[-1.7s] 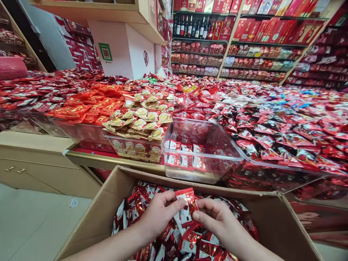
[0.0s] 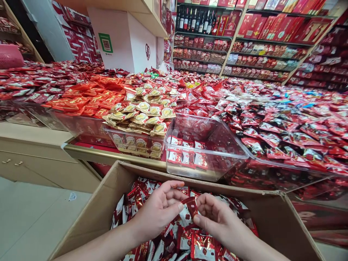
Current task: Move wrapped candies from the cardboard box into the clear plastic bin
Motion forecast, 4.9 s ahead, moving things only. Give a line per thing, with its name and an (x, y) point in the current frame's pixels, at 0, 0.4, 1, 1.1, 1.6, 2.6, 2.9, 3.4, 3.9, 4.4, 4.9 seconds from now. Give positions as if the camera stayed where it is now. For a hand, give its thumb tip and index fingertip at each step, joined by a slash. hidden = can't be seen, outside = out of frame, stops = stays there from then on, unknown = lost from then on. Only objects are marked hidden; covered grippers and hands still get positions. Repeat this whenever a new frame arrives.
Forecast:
red and white wrapped candy: (189, 210) (208, 124) hidden hidden hidden hidden hidden hidden hidden hidden hidden
red and white wrapped candy: hidden hidden hidden hidden hidden hidden hidden hidden (188, 221) (190, 208) (196, 215)
left hand: (187, 201)/(184, 185) (179, 194)/(180, 193) unknown
right hand: (194, 217)/(197, 213) (212, 127)/(219, 123) (186, 143)/(189, 145) (185, 143)/(188, 144) (176, 146)/(177, 142) (181, 146)/(186, 141) (184, 146)/(189, 141) (188, 181)/(188, 181) (193, 235)/(187, 213) (193, 217)/(190, 216) (202, 222)/(198, 208)

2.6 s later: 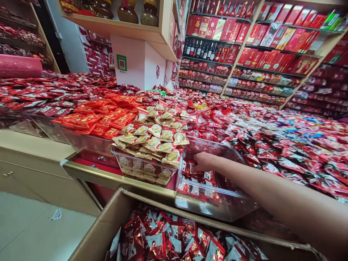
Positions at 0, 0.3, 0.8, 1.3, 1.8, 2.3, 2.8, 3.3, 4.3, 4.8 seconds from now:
red and white wrapped candy: hidden hidden hidden outside outside outside (203, 174) hidden hidden hidden
left hand: (162, 197)/(165, 203) (183, 260)/(185, 256) outside outside/(197, 251) outside outside/(205, 256) outside outside outside outside
right hand: (192, 171)/(197, 165) (195, 172)/(200, 166) (217, 239)/(214, 234) outside outside outside (203, 185)/(203, 177) (188, 188)/(189, 181) (186, 185)/(188, 175) outside

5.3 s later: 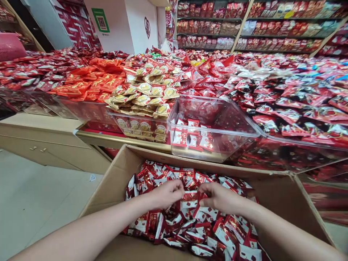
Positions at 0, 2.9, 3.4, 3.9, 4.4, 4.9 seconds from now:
red and white wrapped candy: hidden hidden hidden (189, 185) (192, 180) (194, 190)
right hand: (201, 206)/(200, 203) (199, 117)/(199, 116) unknown

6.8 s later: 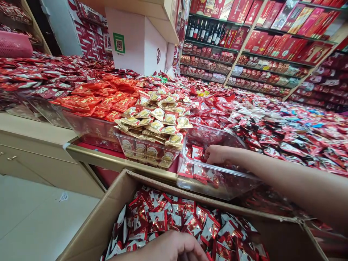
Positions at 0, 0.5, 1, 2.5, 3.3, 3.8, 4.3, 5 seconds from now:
red and white wrapped candy: hidden hidden hidden (207, 246) (216, 159) hidden hidden hidden
right hand: (208, 166)/(205, 166) (216, 172)/(215, 170) (216, 173)/(215, 172) (213, 244)/(214, 244) (222, 168)/(220, 165) unknown

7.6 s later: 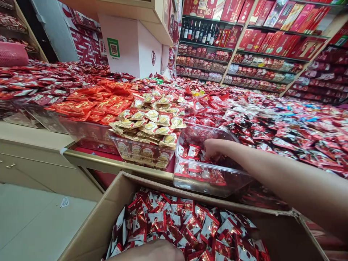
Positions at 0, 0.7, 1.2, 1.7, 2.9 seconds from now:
left hand: outside outside outside outside (198, 229)/(195, 216)
right hand: (205, 160)/(208, 159) (186, 157)/(177, 153) (194, 141)/(185, 140) outside/(188, 249) (207, 252)/(202, 240)

